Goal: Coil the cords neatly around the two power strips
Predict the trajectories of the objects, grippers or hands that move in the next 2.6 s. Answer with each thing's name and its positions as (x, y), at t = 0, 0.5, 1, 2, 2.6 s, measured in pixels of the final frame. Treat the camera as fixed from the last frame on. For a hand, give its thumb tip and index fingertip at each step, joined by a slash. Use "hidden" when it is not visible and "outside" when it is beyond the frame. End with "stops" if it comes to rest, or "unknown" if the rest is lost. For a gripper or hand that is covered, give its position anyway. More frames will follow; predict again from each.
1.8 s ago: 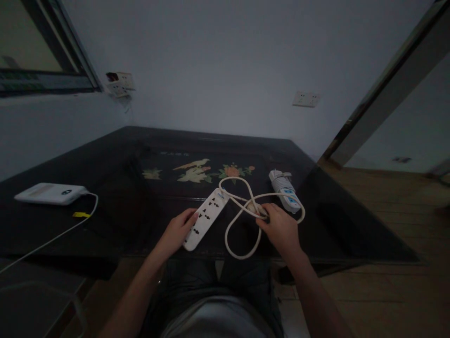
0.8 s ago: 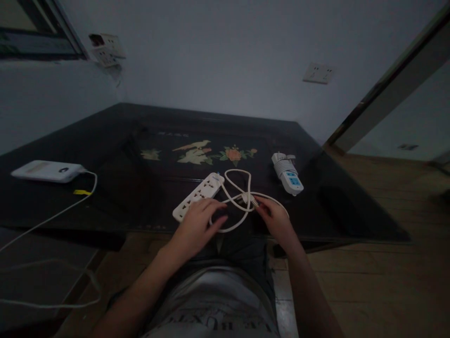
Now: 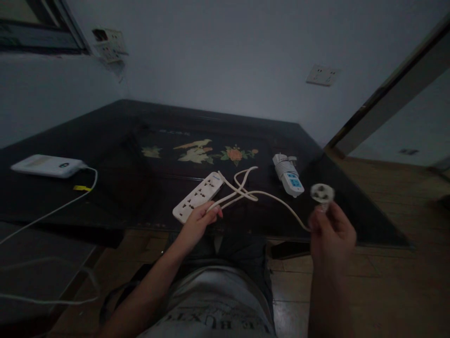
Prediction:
left hand: (220, 207)/(221, 218) (215, 201)/(216, 208) (212, 202)/(216, 207) (230, 201)/(236, 183) (229, 202)/(224, 189)
right hand: (317, 208)/(323, 199) (384, 215)/(383, 205) (270, 186)/(268, 182) (253, 191)/(246, 187) (254, 186)/(254, 191)

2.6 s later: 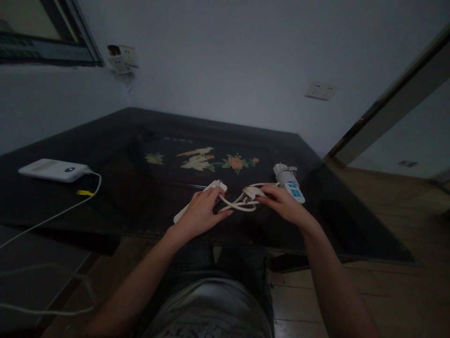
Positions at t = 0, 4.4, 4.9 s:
right hand: (256, 197)/(256, 201) (167, 171)/(169, 163) (184, 316)/(163, 316)

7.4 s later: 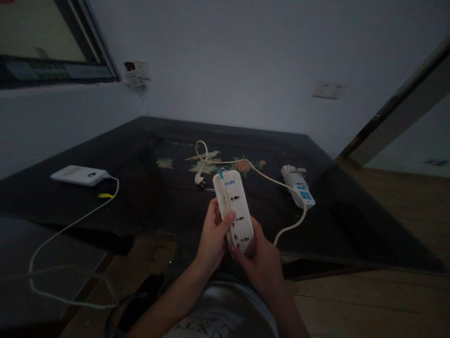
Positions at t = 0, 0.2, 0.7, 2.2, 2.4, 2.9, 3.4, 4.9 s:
white power strip with cream cord: (235, 211) (235, 211) (238, 232) (235, 221) (234, 221) (235, 220) (234, 228) (242, 212)
left hand: (236, 210)/(227, 202) (238, 214)/(229, 203) (217, 230)/(224, 219) (229, 233)/(232, 227) (227, 233)/(231, 227) (225, 236)/(232, 224) (234, 235)/(235, 228) (233, 232)/(227, 217)
right hand: (233, 243)/(245, 216) (234, 241)/(244, 220) (258, 250)/(259, 233) (273, 221)/(277, 222) (275, 220)/(276, 224) (275, 214)/(275, 213) (270, 214)/(268, 222) (238, 216)/(250, 228)

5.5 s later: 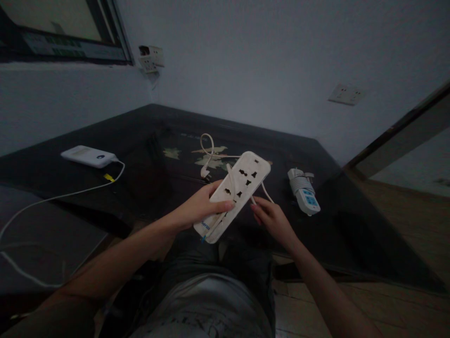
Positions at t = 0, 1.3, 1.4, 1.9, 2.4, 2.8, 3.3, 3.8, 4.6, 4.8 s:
white power strip with cream cord: (233, 195) (243, 219) (237, 209) (217, 192) (235, 224) (239, 232) (245, 222) (239, 199) (234, 216) (233, 221)
left hand: (237, 206)/(236, 192) (248, 230)/(248, 216) (242, 215)/(241, 204) (225, 193)/(221, 190) (238, 238)/(237, 218) (241, 247)/(240, 224) (244, 241)/(237, 219) (241, 211)/(241, 198) (239, 222)/(233, 211) (237, 228)/(235, 214)
right hand: (250, 205)/(245, 204) (248, 211)/(245, 208) (262, 212)/(252, 205) (276, 240)/(267, 239) (247, 183)/(252, 191) (242, 189)/(245, 194) (242, 186)/(249, 195) (253, 208)/(249, 216) (238, 209)/(241, 206) (237, 210)/(238, 208)

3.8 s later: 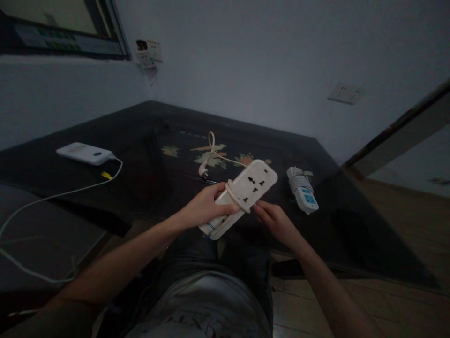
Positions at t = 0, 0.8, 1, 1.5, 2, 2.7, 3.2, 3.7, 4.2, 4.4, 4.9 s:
white power strip with cream cord: (238, 197) (233, 214) (232, 219) (235, 213) (237, 217) (234, 207) (245, 223) (243, 186) (210, 164) (214, 167) (210, 168)
left hand: (240, 210)/(241, 196) (238, 220)/(232, 209) (236, 226)/(234, 212) (232, 229)/(235, 212) (232, 230)/(234, 215) (225, 215)/(229, 203) (234, 234)/(236, 217) (228, 201)/(224, 186) (206, 172)/(204, 171) (209, 173)/(206, 173) (207, 175)/(204, 175)
right hand: (252, 206)/(248, 214) (237, 207)/(240, 205) (236, 208)/(237, 206) (246, 202)/(246, 202) (237, 207)/(238, 204) (244, 202)/(242, 202) (240, 205)/(247, 205) unknown

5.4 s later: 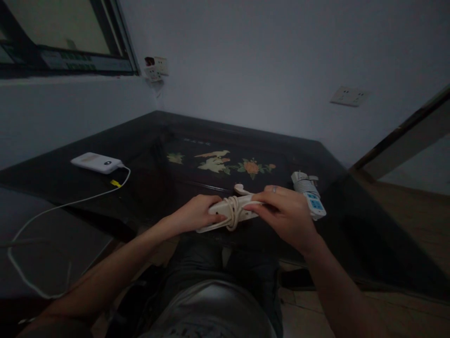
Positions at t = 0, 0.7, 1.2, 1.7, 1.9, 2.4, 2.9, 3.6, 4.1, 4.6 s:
white power strip with cream cord: (231, 212) (243, 233) (248, 243) (245, 236) (242, 228) (254, 244) (243, 233) (246, 231) (243, 174) (222, 164)
left hand: (226, 218)/(224, 210) (230, 237)/(238, 222) (232, 250)/(238, 236) (227, 248)/(238, 225) (226, 233)/(229, 217) (228, 248)/(234, 227) (228, 229)/(232, 215) (224, 230)/(225, 218) (214, 180)/(212, 174) (204, 172)/(204, 169)
right hand: (246, 204)/(250, 208) (254, 202)/(255, 208) (265, 211)/(263, 215) (268, 200)/(266, 204) (270, 198)/(268, 202) (261, 206)/(265, 212) (253, 204)/(255, 211) (250, 198)/(253, 205) (242, 209)/(234, 209) (237, 236)/(229, 229)

